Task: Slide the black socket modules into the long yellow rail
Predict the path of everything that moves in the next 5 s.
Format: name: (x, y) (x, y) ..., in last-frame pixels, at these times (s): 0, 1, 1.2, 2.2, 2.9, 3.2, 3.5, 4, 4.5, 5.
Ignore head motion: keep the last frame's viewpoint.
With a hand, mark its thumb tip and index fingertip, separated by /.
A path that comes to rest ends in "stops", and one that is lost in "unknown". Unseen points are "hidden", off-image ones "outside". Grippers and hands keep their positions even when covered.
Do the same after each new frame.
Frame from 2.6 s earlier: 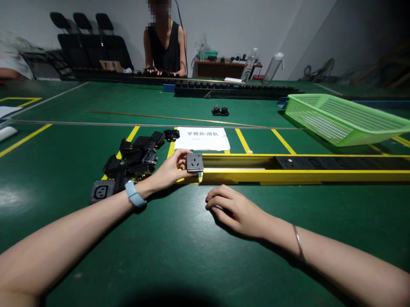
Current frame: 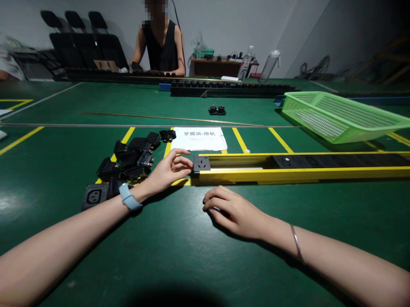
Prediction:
black three-pin socket module: (201, 163) (206, 164) (206, 164) (209, 164) (212, 164) (213, 164) (214, 163) (215, 163) (218, 163) (223, 163)
left hand: (191, 171)/(189, 156) (192, 171)/(185, 167) (194, 173)/(186, 169) (196, 176)/(186, 174) (197, 178)/(188, 175) (198, 179)/(188, 177) (198, 180)/(189, 178) (200, 183)/(190, 179) stops
right hand: (212, 212)/(204, 212) (212, 212)/(204, 213) (211, 212)/(204, 213) (212, 212)/(205, 212) (219, 202)/(209, 191) (218, 200)/(209, 184) (216, 200)/(204, 183) (216, 201)/(205, 179) (217, 199)/(207, 178) (219, 197)/(212, 177)

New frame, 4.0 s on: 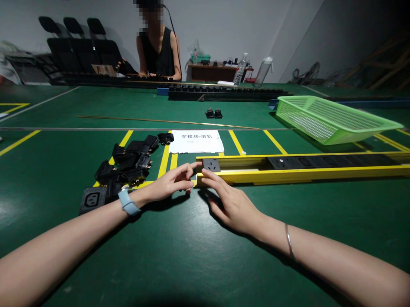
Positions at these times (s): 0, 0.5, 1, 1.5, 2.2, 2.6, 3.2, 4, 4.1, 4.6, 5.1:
black three-pin socket module: (211, 165) (214, 165) (219, 165) (230, 165) (244, 164) (252, 164) (261, 164) stops
left hand: (197, 184)/(188, 181) (196, 184)/(187, 182) (196, 184)/(187, 183) (195, 184)/(186, 183) (195, 184)/(185, 184) (194, 184)/(184, 184) (194, 184)/(184, 183) (190, 172)/(182, 176) (185, 167)/(180, 171) (180, 170)/(179, 153) (182, 170)/(179, 155)
right hand: (213, 201)/(201, 181) (214, 200)/(203, 179) (215, 198)/(208, 179) (220, 192)/(221, 188) (230, 190)/(233, 186) (233, 191)/(239, 184) (236, 189)/(245, 181) (223, 197)/(229, 193) (221, 197)/(227, 193) (221, 197)/(224, 189) (220, 194)/(222, 188)

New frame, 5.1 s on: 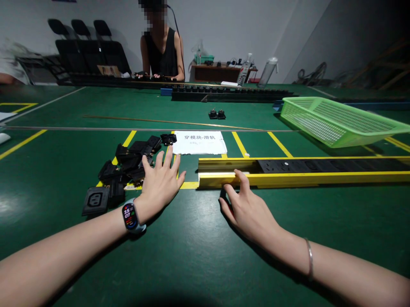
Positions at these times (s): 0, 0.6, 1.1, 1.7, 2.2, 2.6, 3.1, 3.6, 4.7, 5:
black three-pin socket module: (147, 161) (157, 161) (160, 158) (167, 167) (172, 175) (184, 170) (187, 165) (191, 165) stops
left hand: (185, 171)/(182, 156) (187, 174)/(187, 165) (187, 173)/(188, 161) (184, 171)/(185, 156) (182, 174)/(179, 155) (190, 176)/(185, 155) (190, 176)/(185, 154) (194, 176)/(188, 155) stops
right hand: (223, 197)/(226, 191) (222, 196)/(222, 191) (222, 195)/(223, 191) (222, 191)/(224, 189) (225, 194)/(225, 192) (227, 191)/(226, 191) (224, 182)/(224, 184) (222, 187)/(222, 188) (219, 199)/(220, 201) (219, 198)/(220, 201)

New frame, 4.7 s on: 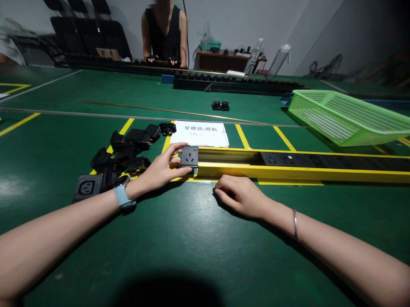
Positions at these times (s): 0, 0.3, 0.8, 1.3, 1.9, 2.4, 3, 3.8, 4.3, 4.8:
black three-pin socket module: (190, 156) (189, 156) (189, 156) (190, 155) (190, 155) (192, 156) (197, 157) (207, 157) (215, 157) (220, 157)
left hand: (191, 170)/(189, 146) (191, 169)/(188, 148) (190, 169)/(188, 148) (191, 169)/(189, 147) (191, 169)/(190, 146) (191, 168)/(190, 147) (190, 169)/(188, 150) (197, 168)/(187, 165) (203, 168)/(192, 168) (209, 161)/(210, 163)
right hand: (218, 193)/(219, 195) (218, 192)/(218, 195) (218, 192)/(218, 195) (218, 192)/(218, 195) (218, 192)/(219, 195) (218, 193)/(218, 195) (218, 193)/(218, 195) (217, 187)/(230, 196) stops

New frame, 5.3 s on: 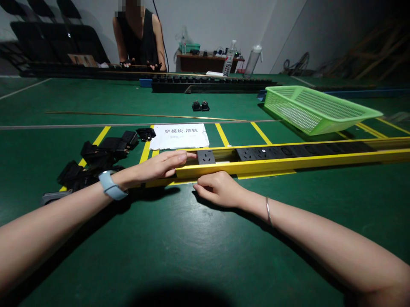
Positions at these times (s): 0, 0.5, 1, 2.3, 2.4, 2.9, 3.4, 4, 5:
black three-pin socket module: (206, 157) (215, 157) (225, 156) (230, 155) stops
black IEC socket module: (146, 134) (146, 134) (146, 134) hidden hidden (154, 143) (164, 156) (168, 154) (170, 158)
left hand: (188, 157)/(187, 168) (201, 155)/(193, 170) (214, 151)/(204, 168) (155, 141)/(155, 125) (157, 144)/(151, 125) (157, 150)/(159, 139) (163, 161)/(164, 150) (167, 163)/(162, 146) (166, 170)/(158, 152)

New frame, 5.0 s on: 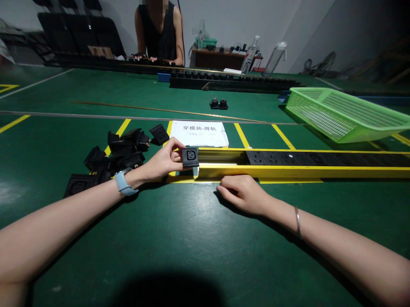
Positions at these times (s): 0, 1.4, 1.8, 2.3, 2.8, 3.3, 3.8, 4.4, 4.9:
black IEC socket module: (190, 155) (192, 158) (193, 158) (192, 158) (196, 157) (200, 158) (207, 158) (218, 158) (234, 159)
left hand: (190, 168)/(182, 149) (191, 169)/(185, 152) (191, 169)/(185, 152) (190, 168)/(185, 151) (191, 168)/(189, 151) (190, 165)/(190, 146) (190, 164)/(181, 153) (196, 155)/(188, 157) (210, 152)/(199, 159)

